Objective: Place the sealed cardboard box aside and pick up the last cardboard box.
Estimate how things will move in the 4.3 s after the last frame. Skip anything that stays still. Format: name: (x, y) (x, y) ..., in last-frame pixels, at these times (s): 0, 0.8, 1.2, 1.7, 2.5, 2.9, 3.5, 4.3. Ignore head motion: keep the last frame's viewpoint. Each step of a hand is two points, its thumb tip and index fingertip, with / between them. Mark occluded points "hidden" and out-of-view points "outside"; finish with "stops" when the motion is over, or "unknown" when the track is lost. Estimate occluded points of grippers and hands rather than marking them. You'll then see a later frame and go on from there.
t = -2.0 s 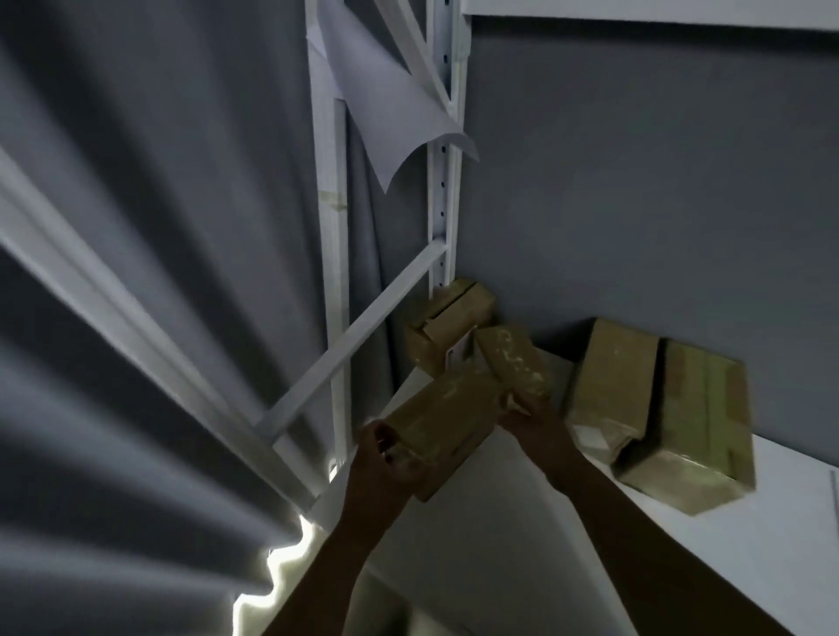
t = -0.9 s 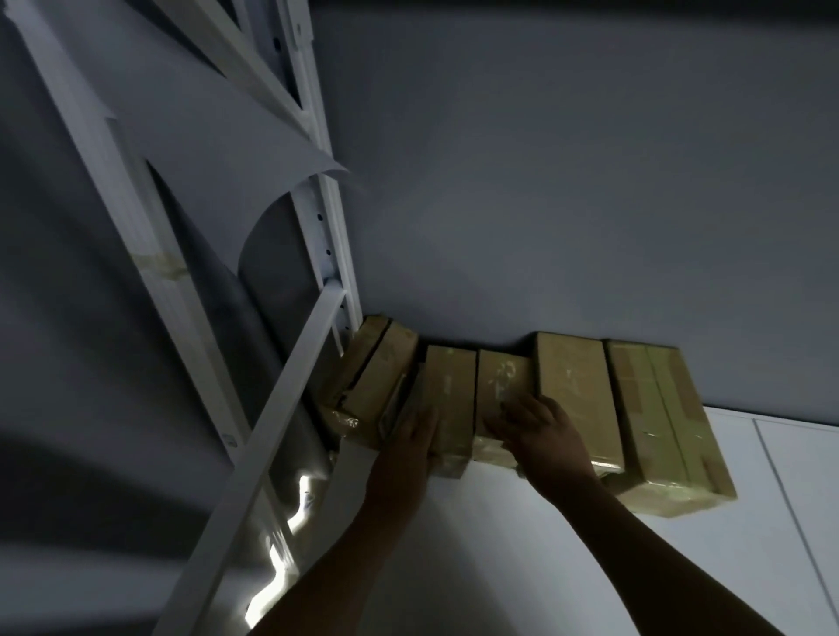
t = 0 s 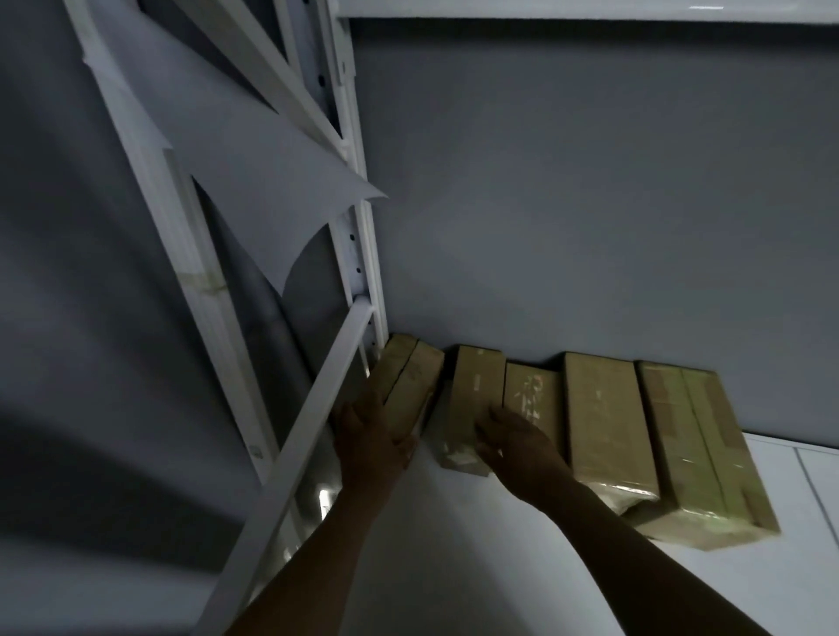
cardboard box with white side label: (401, 386) (429, 418) (713, 633) outside outside outside outside outside
left hand: (419, 436)/(373, 392) (438, 521)/(369, 434) outside/(590, 571) outside outside outside outside outside
right hand: (478, 438)/(477, 415) (509, 412)/(524, 377) outside outside outside outside outside outside

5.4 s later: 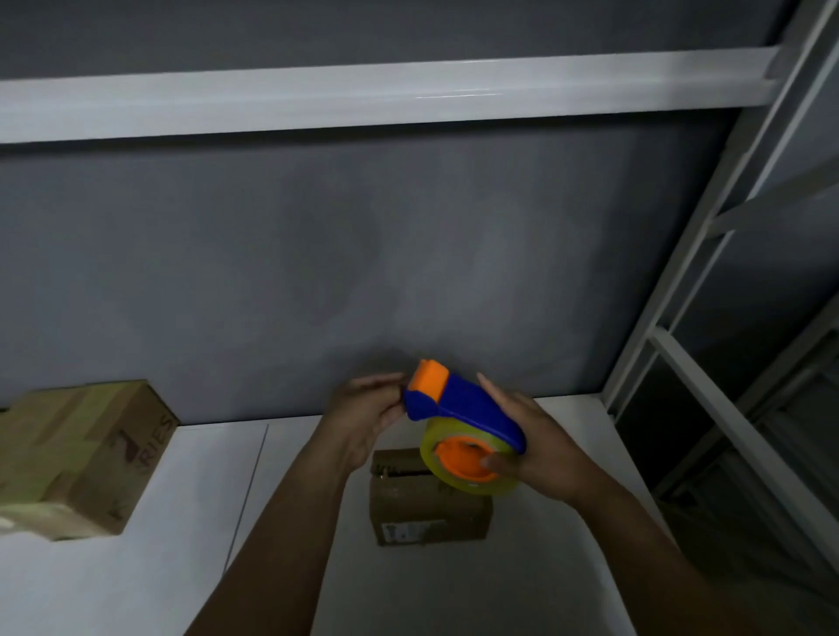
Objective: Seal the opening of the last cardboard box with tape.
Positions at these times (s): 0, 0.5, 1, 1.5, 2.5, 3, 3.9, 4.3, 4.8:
blue and orange tape dispenser with yellowish roll: (464, 428) (461, 428) (467, 426) (480, 429) (439, 452) (433, 458) (429, 457) (433, 457) (442, 453)
left hand: (406, 389)/(409, 375) (417, 388)/(414, 373) (412, 376)/(409, 357) (383, 375)/(364, 361) (347, 462)/(329, 456) (363, 487)/(348, 482) (365, 482)/(369, 460) (390, 487)/(363, 452) (427, 517)/(399, 434)
right hand: (468, 459)/(479, 371) (458, 466)/(471, 418) (463, 462)/(477, 407) (483, 470)/(489, 416) (459, 463)/(433, 419) (448, 473)/(431, 425) (451, 479)/(426, 431) (452, 475)/(426, 414) (466, 467)/(433, 411)

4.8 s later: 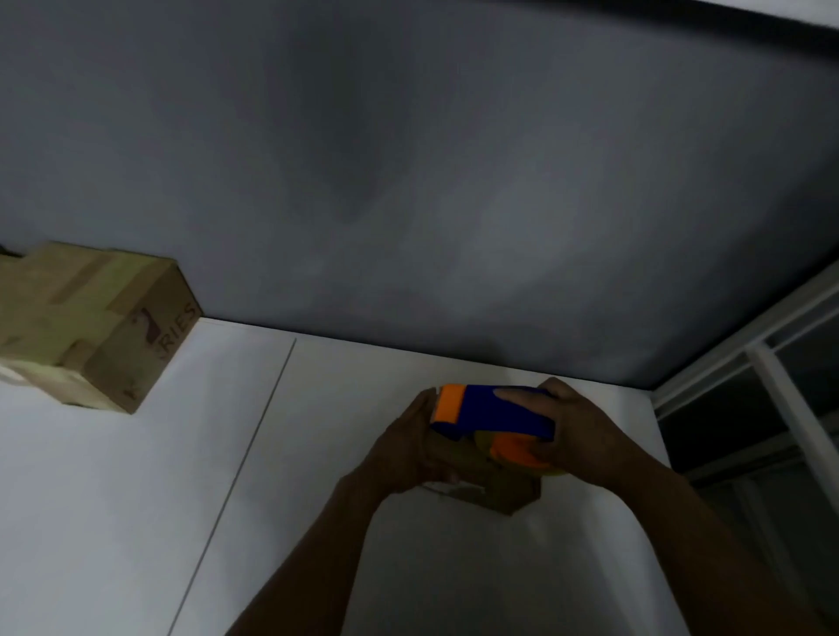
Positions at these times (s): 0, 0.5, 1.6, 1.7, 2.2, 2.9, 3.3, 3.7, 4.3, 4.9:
cardboard box with white side label: (477, 469) (481, 473) (441, 458) (440, 458) (436, 456) (437, 455) (440, 455) (408, 455) stops
blue and orange tape dispenser with yellowish roll: (497, 422) (512, 424) (567, 454) (563, 456) (570, 447) (561, 460) (557, 462) (525, 472) (532, 485) (600, 515)
left hand: (466, 483)/(449, 389) (475, 479)/(460, 394) (425, 484)/(415, 398) (421, 489)/(416, 398) (402, 486)/(414, 397) (439, 481)/(409, 410) (463, 459)/(457, 425) (425, 472)/(423, 431) (435, 464)/(433, 429) (430, 461)/(431, 428)
right hand: (522, 444)/(503, 377) (525, 444)/(506, 384) (570, 476)/(561, 410) (566, 480)/(553, 414) (580, 474)/(561, 411) (571, 487)/(557, 423) (561, 484)/(545, 419) (521, 497)/(510, 429) (522, 512)/(515, 437) (586, 538)/(579, 463)

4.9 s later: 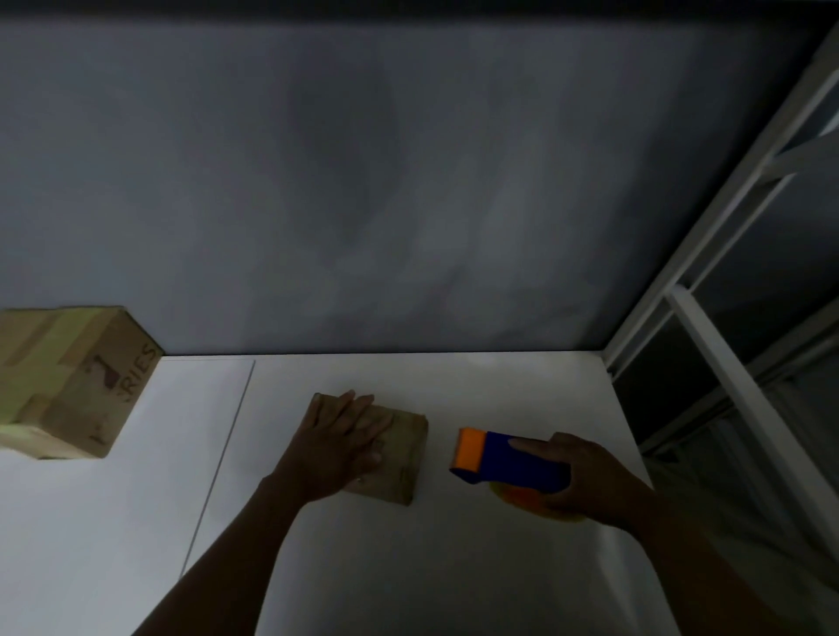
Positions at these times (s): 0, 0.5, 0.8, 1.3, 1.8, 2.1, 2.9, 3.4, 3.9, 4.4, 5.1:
cardboard box with white side label: (370, 449) (362, 449) (362, 447) (361, 448) (362, 446) (364, 451) (364, 462) (366, 462) (367, 461) (385, 463) (390, 455)
blue and orange tape dispenser with yellowish roll: (515, 468) (499, 470) (478, 469) (487, 459) (512, 460) (516, 475) (524, 478) stops
left hand: (377, 450)/(381, 419) (416, 446)/(399, 396) (415, 449)/(401, 396) (415, 449)/(404, 400) (418, 446)/(406, 405) (417, 454)/(405, 400) (382, 452)/(367, 421) (381, 452)/(368, 422) (380, 441)/(365, 423) (376, 460)/(377, 447) (361, 472)/(362, 423)
right hand: (526, 495)/(511, 427) (510, 491)/(496, 434) (483, 529)/(470, 469) (491, 489)/(475, 439) (515, 453)/(524, 429) (527, 463)/(534, 449) (435, 445)/(429, 439) (436, 455)/(430, 450) (408, 464)/(431, 439) (396, 464)/(398, 416) (425, 449)/(443, 417)

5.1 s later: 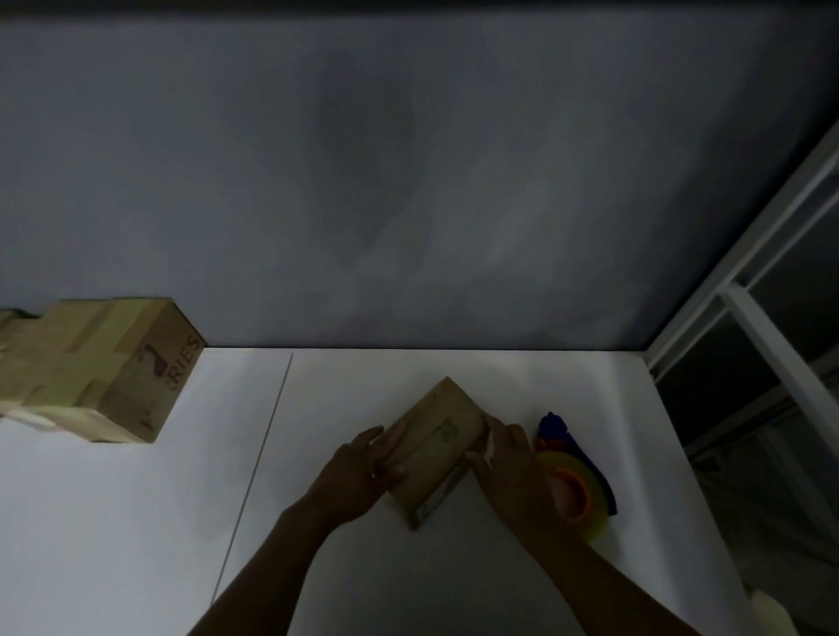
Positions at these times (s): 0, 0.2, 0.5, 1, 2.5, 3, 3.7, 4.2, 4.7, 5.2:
cardboard box with white side label: (431, 450) (441, 439) (444, 422) (452, 414) (443, 426) stops
blue and orange tape dispenser with yellowish roll: (572, 480) (572, 480) (572, 480) (564, 477) (485, 411) (490, 400) (516, 444) (554, 439) (515, 445) (504, 446)
left hand: (406, 465)/(403, 417) (433, 473)/(417, 413) (435, 463)/(432, 409) (443, 451)/(435, 402) (451, 350)/(453, 333) (438, 330)/(443, 340) (423, 357)/(421, 369) (426, 421)/(438, 408) (425, 426)/(414, 420) (416, 432)/(413, 441)
right hand: (467, 445)/(484, 414) (447, 459)/(467, 413) (466, 439)/(477, 406) (520, 510)/(559, 471) (509, 463)/(493, 422) (548, 381)/(533, 359) (540, 398)/(509, 410) (588, 406)/(569, 359) (533, 464)/(528, 407) (521, 457)/(501, 406)

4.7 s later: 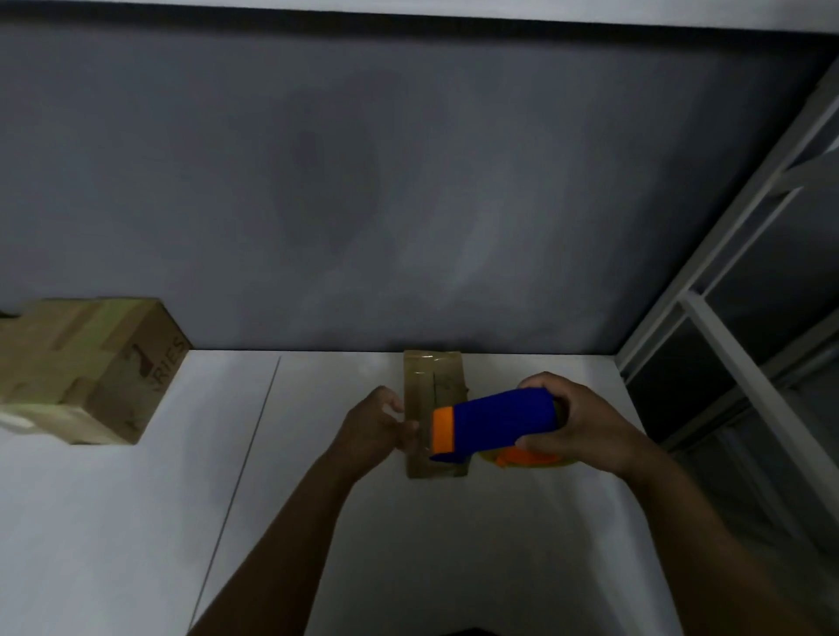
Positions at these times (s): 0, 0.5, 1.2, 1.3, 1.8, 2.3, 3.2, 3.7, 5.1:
cardboard box with white side label: (434, 407) (434, 407) (434, 407) (434, 407) (434, 407) (430, 388) (437, 381) (446, 390) (436, 389)
blue and orange tape dispenser with yellowish roll: (502, 428) (493, 430) (482, 431) (482, 431) (479, 433) (470, 433) (482, 432) (534, 438) (516, 452)
left hand: (415, 419)/(405, 413) (405, 426)/(403, 434) (399, 432)/(397, 438) (402, 429)/(398, 437) (393, 439)/(399, 426) (412, 405)/(413, 392) (419, 409)/(419, 391) (421, 408)/(423, 387) (430, 414)/(412, 386)
right hand: (517, 449)/(512, 397) (506, 444)/(488, 396) (490, 442)/(476, 394) (488, 441)/(472, 396) (486, 444)/(473, 395) (476, 465)/(467, 397) (483, 451)/(469, 397) (544, 460)/(530, 404) (523, 473)/(513, 420)

